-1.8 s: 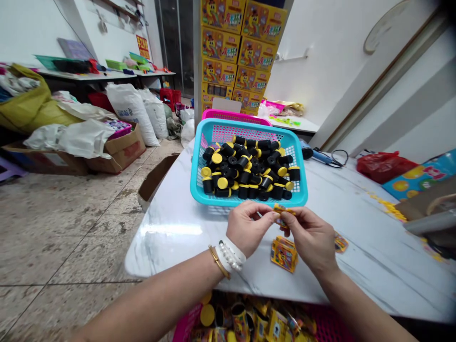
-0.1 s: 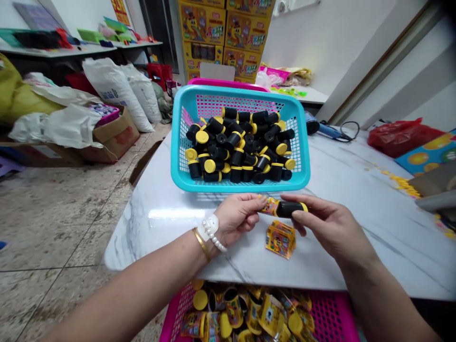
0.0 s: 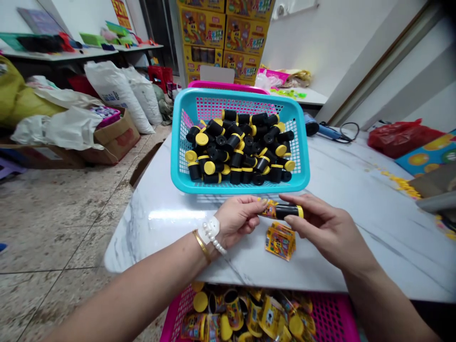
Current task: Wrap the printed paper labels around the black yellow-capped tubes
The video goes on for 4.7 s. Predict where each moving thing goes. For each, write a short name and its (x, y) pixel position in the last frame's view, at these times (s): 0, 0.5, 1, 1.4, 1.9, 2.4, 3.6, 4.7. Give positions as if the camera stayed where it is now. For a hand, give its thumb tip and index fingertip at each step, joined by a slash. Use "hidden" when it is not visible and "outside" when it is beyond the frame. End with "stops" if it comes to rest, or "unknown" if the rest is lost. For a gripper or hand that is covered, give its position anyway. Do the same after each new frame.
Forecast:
yellow printed label sleeve: (269, 208) (276, 211) (272, 216) (267, 218) (275, 219) (276, 218) (282, 239) (283, 235)
black yellow-capped tube: (289, 212) (294, 215) (290, 223) (275, 219) (282, 221) (281, 220) (285, 242) (286, 238)
left hand: (274, 201)/(266, 209) (274, 202)/(271, 209) (292, 228)/(283, 218) (299, 237)/(282, 226) (296, 235)/(288, 224) (289, 227)/(287, 219) (295, 219)/(283, 236) (296, 215)/(283, 238)
right hand: (286, 216)/(279, 195) (287, 219)/(288, 207) (291, 234)/(290, 206) (286, 235)/(282, 217) (290, 233)/(294, 217) (285, 228)/(286, 217) (295, 245)/(297, 246) (292, 242)/(291, 232)

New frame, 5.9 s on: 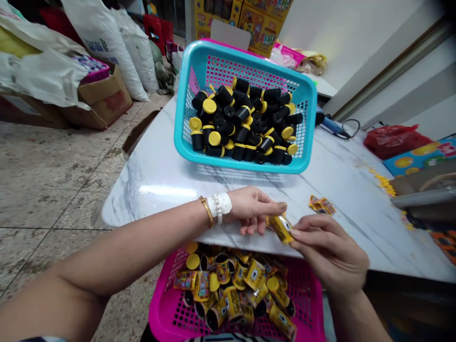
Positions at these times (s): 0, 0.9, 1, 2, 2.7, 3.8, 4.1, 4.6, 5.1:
yellow printed label sleeve: hidden (275, 199) (274, 197) (282, 184) (272, 188) (270, 188) (270, 191) stops
black yellow-capped tube: hidden hidden hidden hidden (288, 150) (297, 203) stops
left hand: (300, 206)/(279, 219) (279, 197)/(272, 198) (276, 193)/(272, 194) (276, 178)/(266, 180) (274, 184)/(273, 188) (270, 183)/(270, 188) (271, 184)/(271, 191) stops
right hand: (292, 241)/(295, 237) (281, 203)/(280, 195) (278, 203)/(279, 190) (286, 183)/(278, 192) (277, 149)/(284, 148) (302, 211)/(307, 192) (304, 206)/(301, 194) (303, 207)/(319, 187) (304, 206)/(307, 195)

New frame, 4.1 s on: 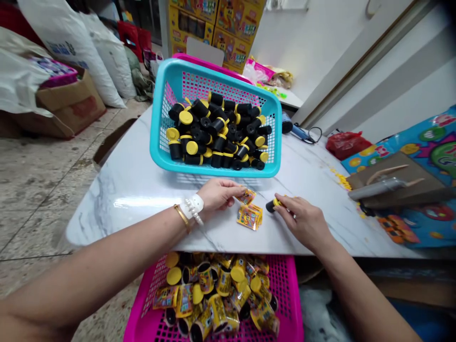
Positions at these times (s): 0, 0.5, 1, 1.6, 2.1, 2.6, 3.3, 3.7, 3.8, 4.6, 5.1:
yellow printed label sleeve: (247, 197) (248, 198) (248, 199) (249, 201) (249, 201) (249, 200) (250, 194) (256, 194) (260, 194) (248, 198) (248, 199)
black yellow-capped tube: (273, 205) (275, 207) (275, 206) (275, 205) (272, 202) (272, 201) (268, 198) (270, 198) (271, 198) (254, 199) (254, 201)
left hand: (247, 190)/(248, 196) (247, 190)/(247, 197) (248, 192)/(247, 198) (250, 193)/(247, 199) (252, 192)/(247, 200) (250, 191)/(248, 198) (247, 189)/(247, 192) (250, 186)/(249, 193) (250, 185)/(248, 192) (261, 208)/(264, 197) (260, 207)/(259, 203)
right hand: (278, 208)/(275, 197) (278, 209)/(288, 190) (278, 208)/(280, 198) (276, 207)/(291, 198) (277, 204)/(278, 189) (270, 210)/(272, 193) (274, 201)/(269, 195) (271, 201)/(274, 194) (272, 202)/(278, 193) (257, 210)/(264, 196) (255, 211)/(261, 196)

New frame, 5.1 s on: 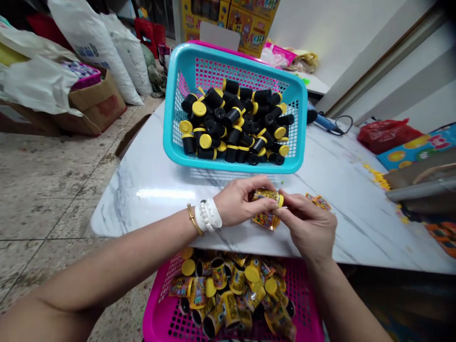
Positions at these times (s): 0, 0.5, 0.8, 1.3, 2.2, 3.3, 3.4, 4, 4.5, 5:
yellow printed label sleeve: (266, 197) (269, 199) (268, 197) (275, 205) (272, 206) hidden hidden hidden hidden hidden
black yellow-capped tube: (273, 199) (276, 200) (272, 200) (277, 208) (275, 210) hidden hidden hidden hidden hidden
yellow printed label sleeve: hidden hidden hidden hidden hidden (272, 200) (273, 200) (278, 189) (276, 184) (276, 185)
left hand: (281, 206)/(279, 201) (279, 204)/(279, 200) (281, 192)/(269, 197) (285, 193)/(276, 208) (284, 212)/(278, 209) (275, 205)/(269, 210) (275, 206)/(267, 211) (274, 186)/(272, 191) (274, 184)/(265, 190) (275, 183)/(265, 186)
right hand: (273, 209)/(282, 193) (276, 208)/(279, 197) (279, 205)/(274, 195) (280, 210)/(283, 205) (279, 215)/(285, 197) (277, 206)/(278, 196) (274, 202)/(270, 195) (286, 187)/(278, 200) (282, 187)/(277, 196) (279, 188)/(275, 196)

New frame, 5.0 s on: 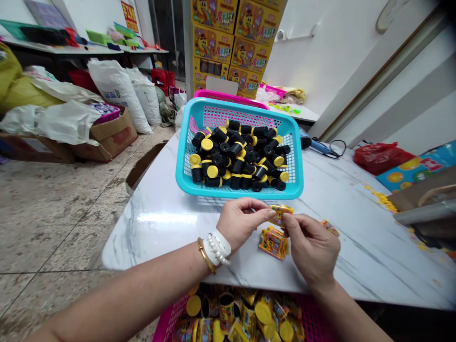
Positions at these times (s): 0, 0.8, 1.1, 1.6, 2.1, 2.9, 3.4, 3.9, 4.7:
yellow printed label sleeve: (281, 213) (260, 200) (265, 209) (267, 210) (267, 206) (282, 206) (275, 218) (271, 219) (274, 216)
black yellow-capped tube: hidden hidden (261, 183) (298, 207) (286, 207) (296, 212) (282, 221) (278, 224) (280, 218)
left hand: (280, 212)/(271, 213) (262, 195)/(253, 203) (265, 205)/(258, 210) (268, 207)/(268, 209) (263, 204)/(266, 207) (268, 198)/(267, 206) (290, 222)/(283, 216) (291, 225)/(284, 217) (285, 223)/(284, 215)
right hand: (285, 216)/(281, 224) (265, 180)/(270, 188) (261, 186)/(262, 178) (292, 211)/(294, 196) (283, 211)/(288, 197) (285, 218)/(297, 207) (288, 231)/(290, 211) (284, 234)/(288, 219) (282, 227)/(284, 218)

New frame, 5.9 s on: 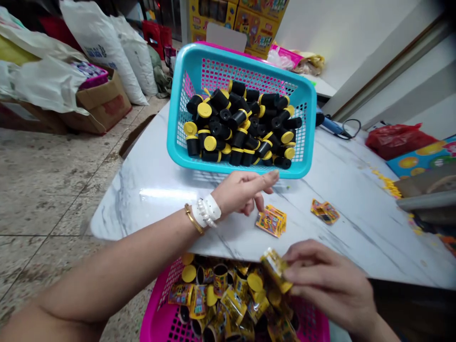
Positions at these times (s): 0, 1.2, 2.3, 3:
yellow printed label sleeve: hidden (288, 195) (285, 195) (272, 186)
left hand: (287, 177)/(274, 197) (278, 185)/(274, 200) (280, 194)/(281, 194) (281, 188)/(278, 193)
right hand: (295, 293)/(289, 280) (291, 190)/(281, 202) (289, 192)/(283, 210) (280, 195)/(273, 197)

